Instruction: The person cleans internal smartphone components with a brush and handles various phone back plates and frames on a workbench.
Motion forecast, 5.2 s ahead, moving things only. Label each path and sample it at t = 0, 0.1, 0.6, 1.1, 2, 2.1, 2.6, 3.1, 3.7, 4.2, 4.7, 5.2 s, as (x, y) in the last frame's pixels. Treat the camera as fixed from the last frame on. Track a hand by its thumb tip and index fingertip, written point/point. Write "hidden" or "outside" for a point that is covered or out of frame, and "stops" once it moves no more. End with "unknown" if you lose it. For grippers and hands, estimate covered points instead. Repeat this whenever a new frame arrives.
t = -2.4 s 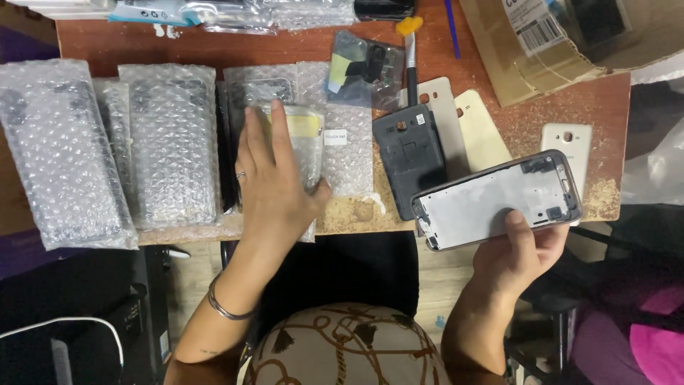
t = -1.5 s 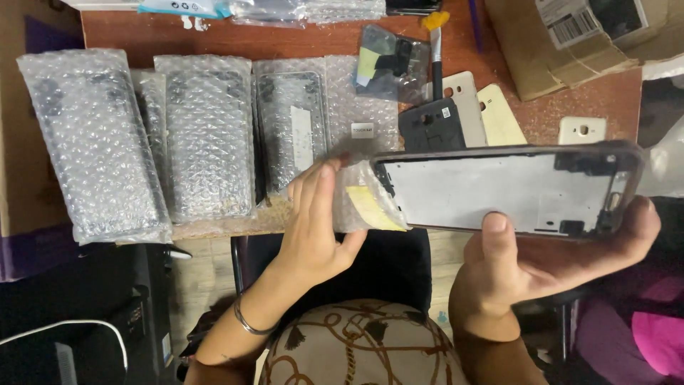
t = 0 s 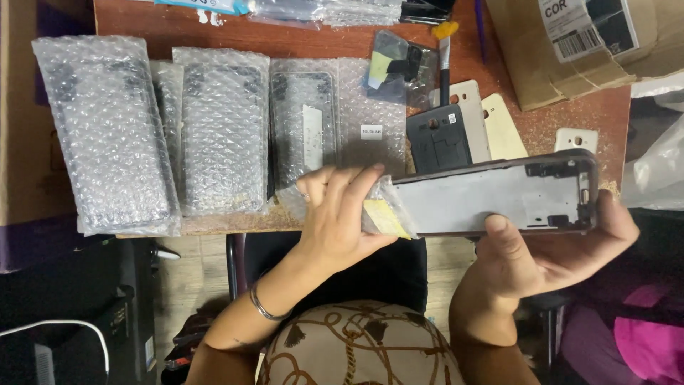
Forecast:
phone frame with silver plate: (486, 197) (477, 195) (455, 188) (474, 162) (319, 274) (317, 272) (452, 263) (449, 266) (531, 222) (491, 215) (471, 285) (464, 278)
bubble sleeve with yellow tape: (347, 203) (347, 202) (341, 207) (358, 192) (178, 243) (183, 219) (349, 124) (501, 124) stops
bubble sleeve with white label: (372, 123) (372, 123) (372, 123) (372, 123) (372, 123) (372, 123) (370, 123) (368, 124) (426, 192) (407, 159) (410, 182) (396, 225)
left hand: (409, 233)/(377, 169) (409, 236)/(373, 163) (403, 244)/(377, 161) (394, 238)/(357, 158) (303, 300)/(280, 173) (271, 300)/(249, 160) (377, 185)/(365, 149) (386, 188)/(383, 170) (374, 251)/(373, 251) (426, 210)/(393, 162) (412, 254)/(388, 198) (412, 280)/(392, 174)
right hand: (502, 214)/(601, 201) (493, 210)/(586, 204) (471, 204)/(555, 187) (496, 170)/(568, 141) (354, 304)/(352, 272) (354, 296)/(353, 273) (466, 288)/(470, 263) (467, 294)/(472, 272) (500, 241)/(475, 233) (476, 255)/(465, 231) (501, 262)/(455, 251) (485, 274)/(486, 265)

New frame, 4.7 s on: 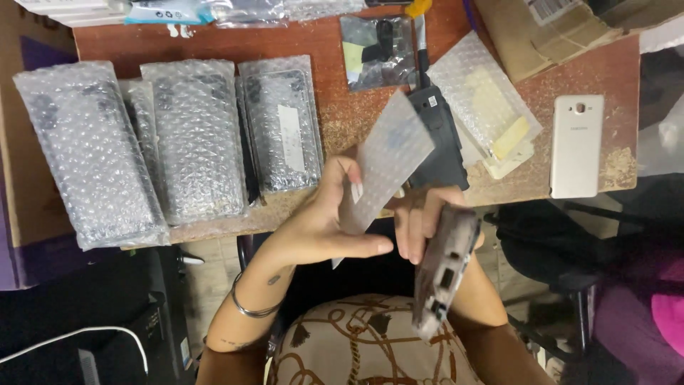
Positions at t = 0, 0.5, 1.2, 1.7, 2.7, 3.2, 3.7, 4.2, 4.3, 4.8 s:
phone frame with silver plate: (445, 269) (443, 263) (501, 227) (468, 210) (381, 220) (368, 209) (369, 205) (353, 203) (352, 204) (365, 177)
bubble sleeve with white label: (383, 169) (360, 216) (359, 188) (351, 185) (310, 142) (339, 126) (340, 133) (332, 163) (338, 162) (363, 151)
left hand: (383, 242)/(356, 188) (381, 268)/(349, 164) (383, 219)/(392, 158) (385, 225)/(394, 155) (356, 236)/(313, 132) (381, 222)/(394, 148) (391, 235)/(404, 165) (322, 219)/(339, 142) (359, 205)/(382, 128) (388, 210)/(397, 135)
right hand: (473, 243)/(428, 236) (464, 257)/(464, 247) (534, 256)/(537, 229) (500, 231)/(499, 218) (411, 245)/(414, 215) (383, 231)/(382, 209) (389, 219)/(392, 199) (370, 255)/(370, 237) (365, 256)/(368, 229) (377, 232)/(387, 185)

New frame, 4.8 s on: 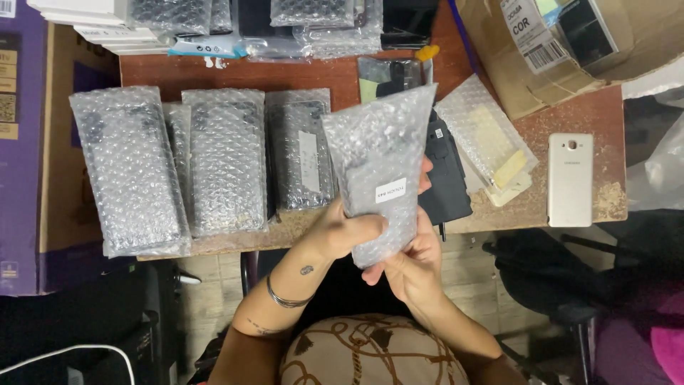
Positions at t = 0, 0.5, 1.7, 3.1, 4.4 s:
phone frame with silver plate: (381, 198) (381, 210) (329, 173) (401, 178) (303, 130)
bubble sleeve with white label: (381, 173) (380, 188) (328, 166) (400, 173) (298, 133)
left hand: (403, 227)/(411, 160) (387, 284)/(432, 183) (350, 175)/(351, 112) (412, 233)/(388, 163) (364, 231)/(347, 186)
right hand: (390, 249)/(399, 206) (390, 252)/(401, 205) (378, 227)/(388, 226) (450, 215)/(456, 219) (351, 173)/(372, 138)

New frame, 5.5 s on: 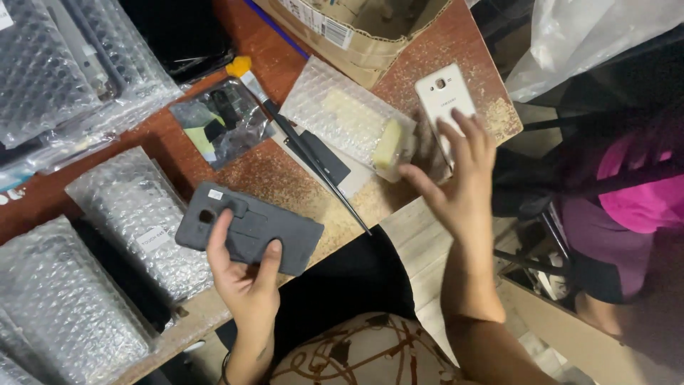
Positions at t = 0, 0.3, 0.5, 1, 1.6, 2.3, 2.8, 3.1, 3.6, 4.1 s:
bubble sleeve with yellow tape: (348, 118) (348, 118) (348, 118) (348, 118) (348, 118) (342, 121) (422, 138) (443, 113) stops
black phone back cover: (250, 228) (268, 223) (274, 223) (277, 242) (263, 268) (230, 273) (223, 306) (225, 287) (280, 258) (262, 244)
gold Samsung back cover: (452, 112) (450, 114) (449, 122) (460, 127) (281, 256) (213, 298) (216, 295) (223, 280) (251, 242) (236, 238)
rose-gold back cover with black patch: (318, 158) (318, 158) (318, 158) (318, 158) (318, 158) (318, 158) (318, 158) (318, 158) (318, 143) (284, 237)
left hand: (275, 243)/(228, 214) (279, 240)/(197, 211) (280, 243)/(203, 207) (271, 252)/(202, 204) (233, 248)/(246, 252) (230, 241)/(234, 254) (221, 272)/(222, 253) (222, 274)/(234, 241) (254, 254)/(202, 222) (226, 248)/(231, 226)
right hand: (403, 171)/(438, 121) (461, 173)/(458, 155) (451, 190)/(466, 152) (479, 165)/(478, 163) (312, 295)/(331, 298) (355, 190)/(384, 125) (466, 157)/(458, 156) (485, 182)/(463, 147) (331, 181)/(365, 153) (327, 286)/(299, 250)

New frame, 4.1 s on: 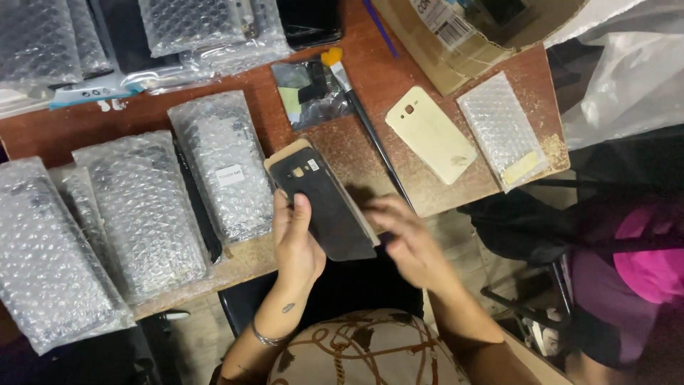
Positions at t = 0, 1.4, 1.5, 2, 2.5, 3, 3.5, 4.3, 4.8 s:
bubble sleeve with yellow tape: (502, 132) (502, 132) (502, 132) (502, 132) (502, 132) (502, 132) (503, 126) (455, 143) (465, 171)
black phone back cover: (322, 204) (338, 195) (331, 198) (352, 206) (369, 237) (360, 238) (337, 233) (315, 231) (349, 219)
gold Samsung back cover: (312, 187) (331, 183) (324, 188) (352, 203) (368, 233) (358, 238) (335, 231) hidden hidden
rose-gold back cover with black patch: (342, 203) (347, 180) (348, 183) (354, 200) (369, 231) hidden hidden hidden hidden
cream-gold phone back cover: (431, 135) (398, 187) (387, 186) (358, 197) (370, 228) (352, 238) (330, 230) hidden hidden
left hand: (295, 197)/(300, 180) (308, 193)/(312, 180) (302, 195)/(302, 184) (335, 211)/(335, 184) (344, 235)/(353, 215) (338, 249)/(342, 230) (325, 251)/(324, 234) (306, 257)/(285, 241) (333, 244)/(322, 229)
right hand: (393, 245)/(364, 212) (388, 233)/(406, 222) (386, 224)/(406, 203) (365, 208)/(370, 183) (370, 227)/(365, 209) (387, 227)/(366, 209) (519, 162)/(578, 135) (456, 193)/(471, 102) (468, 202)/(467, 137)

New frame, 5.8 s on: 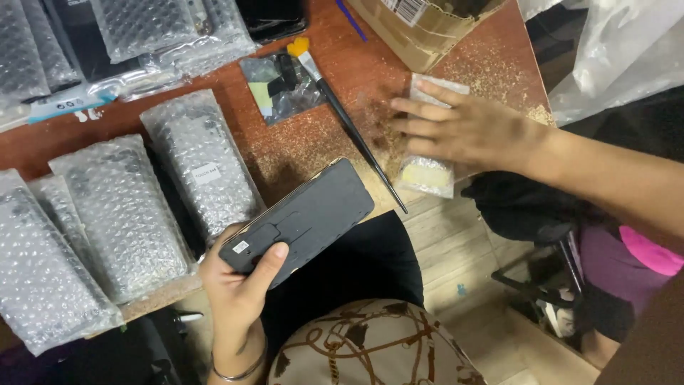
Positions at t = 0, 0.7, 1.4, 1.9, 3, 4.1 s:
bubble sleeve with yellow tape: (434, 137) (427, 173) (414, 188) (401, 197) (381, 206) (369, 201)
black phone back cover: (298, 224) (303, 212) (324, 220) (324, 223) (312, 227) (315, 213)
left hand: (281, 243)/(267, 236) (286, 227)/(273, 216) (308, 229)/(296, 200) (310, 232)/(299, 194) (303, 229)/(294, 193) (323, 206)/(308, 154)
right hand: (451, 131)/(409, 144) (418, 211)/(396, 139) (402, 234)/(380, 156) (383, 236)/(363, 168) (355, 245)/(342, 176) (328, 240)/(329, 176)

